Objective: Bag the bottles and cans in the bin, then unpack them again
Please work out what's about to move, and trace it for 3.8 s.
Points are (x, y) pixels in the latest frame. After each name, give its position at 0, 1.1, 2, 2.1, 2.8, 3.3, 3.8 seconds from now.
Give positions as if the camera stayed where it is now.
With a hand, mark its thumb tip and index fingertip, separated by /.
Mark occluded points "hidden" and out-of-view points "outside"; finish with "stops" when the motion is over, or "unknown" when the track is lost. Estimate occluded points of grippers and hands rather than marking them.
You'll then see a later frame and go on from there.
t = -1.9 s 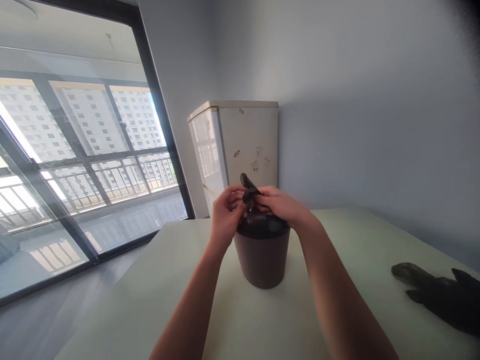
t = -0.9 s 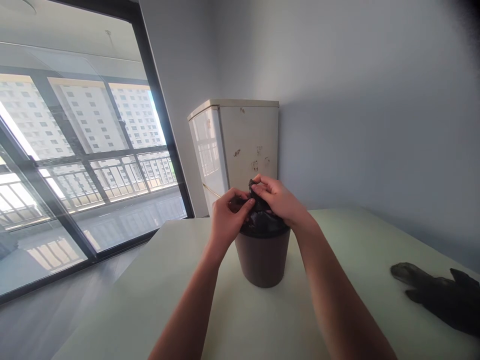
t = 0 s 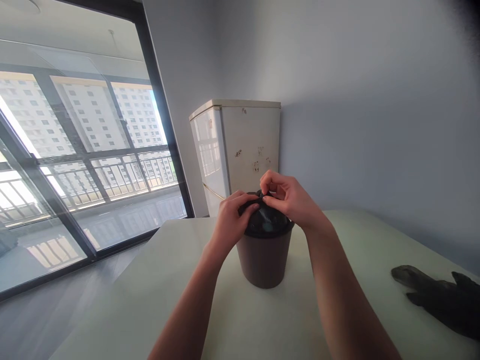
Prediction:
left hand: (257, 203)/(262, 201) (250, 197)/(256, 201) (244, 198)/(251, 200) (243, 200)/(249, 203) (250, 207)/(254, 198) (242, 203)/(251, 198) (240, 201)/(244, 190)
right hand: (264, 198)/(268, 197) (259, 203)/(249, 206) (270, 196)/(270, 200) (274, 199)/(274, 201) (253, 197)/(253, 200) (255, 213)/(253, 206) (257, 202)/(256, 207)

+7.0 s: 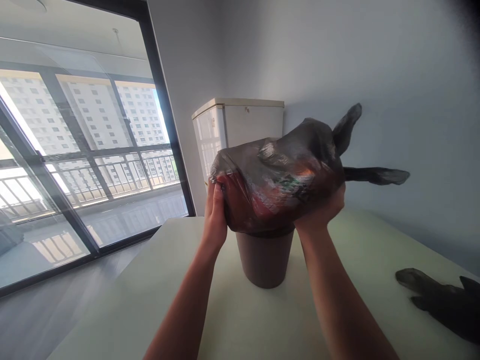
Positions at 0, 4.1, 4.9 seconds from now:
black trash bag filled with bottles and cans: (279, 182) (401, 274) (401, 274)
empty black trash bag: (445, 301) (321, 196) (251, 190)
left hand: (214, 186)/(223, 170) (273, 216)/(272, 196) (253, 205)/(249, 205)
right hand: (321, 169)/(320, 173) (329, 209)/(339, 216) (267, 189)/(263, 197)

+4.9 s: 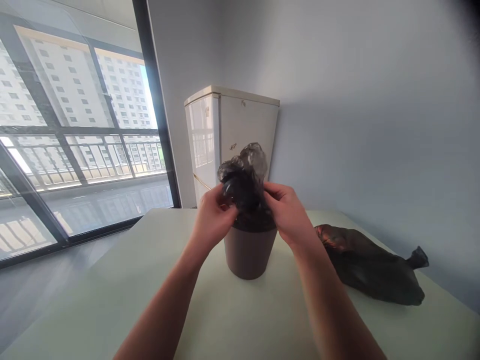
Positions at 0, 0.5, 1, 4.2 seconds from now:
empty black trash bag: (245, 183) (244, 182) (244, 197) (266, 218)
left hand: (243, 200)/(239, 199) (193, 174)/(195, 178) (168, 169)/(173, 170) (242, 213)/(253, 211)
right hand: (259, 184)/(254, 192) (288, 176)/(290, 179) (321, 228)/(314, 207) (246, 201)/(246, 203)

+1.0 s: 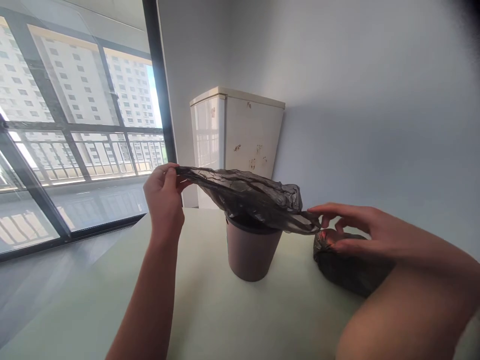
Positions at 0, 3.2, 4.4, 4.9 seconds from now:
empty black trash bag: (251, 198) (273, 220) (265, 212) (257, 210)
left hand: (177, 167)/(181, 168) (249, 213)/(260, 212) (226, 215)/(244, 219) (243, 229)/(250, 229)
right hand: (329, 232)/(322, 210) (252, 202)/(252, 204) (266, 176)/(257, 178) (272, 234)/(269, 235)

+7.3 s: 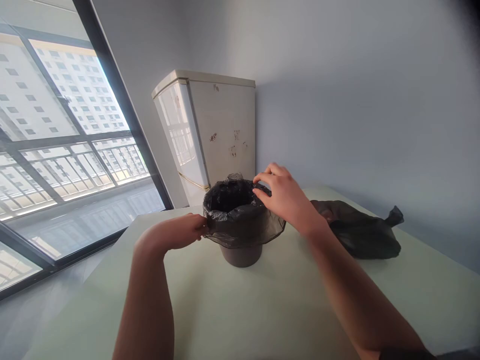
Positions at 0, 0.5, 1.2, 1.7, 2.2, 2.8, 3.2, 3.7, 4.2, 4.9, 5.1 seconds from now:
black trash bag filled with bottles and cans: (359, 230) (359, 230) (359, 230) (359, 230) (359, 230) (286, 240) (232, 238) (238, 235) (235, 238) (228, 240) (227, 241)
empty black trash bag: (240, 210) (235, 207) (284, 171) (302, 169) (314, 173) stops
small brown waste bin: (241, 245) (242, 241) (285, 199) (300, 195) (305, 197) stops
left hand: (202, 234)/(204, 242) (191, 228)/(200, 229) (193, 234)/(206, 230) (189, 237)/(205, 227) (211, 238)/(217, 232) (236, 257)/(240, 261) (217, 250)/(221, 241) (226, 259)/(229, 256) (202, 242)/(206, 242) (193, 245)/(195, 241) (186, 243)/(187, 238)
right hand: (254, 191)/(253, 188) (262, 213)/(259, 219) (295, 181)/(286, 175) (317, 177)/(308, 168) unknown

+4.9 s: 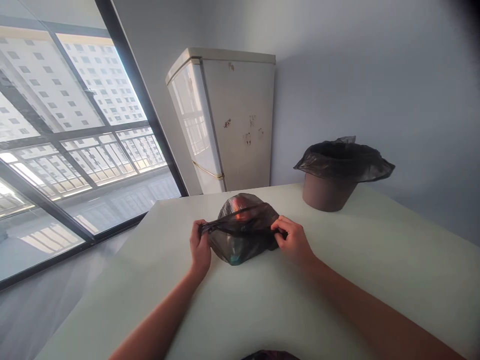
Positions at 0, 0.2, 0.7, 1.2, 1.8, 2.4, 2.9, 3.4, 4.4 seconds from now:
black trash bag filled with bottles and cans: (242, 229) (241, 229) (249, 228) (249, 228) (239, 233) (251, 231) (242, 233) (246, 232) (250, 247)
left hand: (207, 230)/(208, 227) (200, 229)/(201, 224) (235, 239)/(237, 238) (231, 237)/(230, 236) (196, 219)/(198, 223) (218, 240)/(218, 220) (229, 251)/(242, 246) (230, 262)/(246, 256) (222, 251)/(222, 236)
right hand: (280, 234)/(272, 234) (289, 231)/(278, 224) (266, 246)/(252, 244) (268, 248)/(262, 251) (291, 225)/(282, 229) (267, 263)/(264, 269) (265, 244)/(260, 242) (260, 271)/(246, 258) (255, 260)/(247, 243)

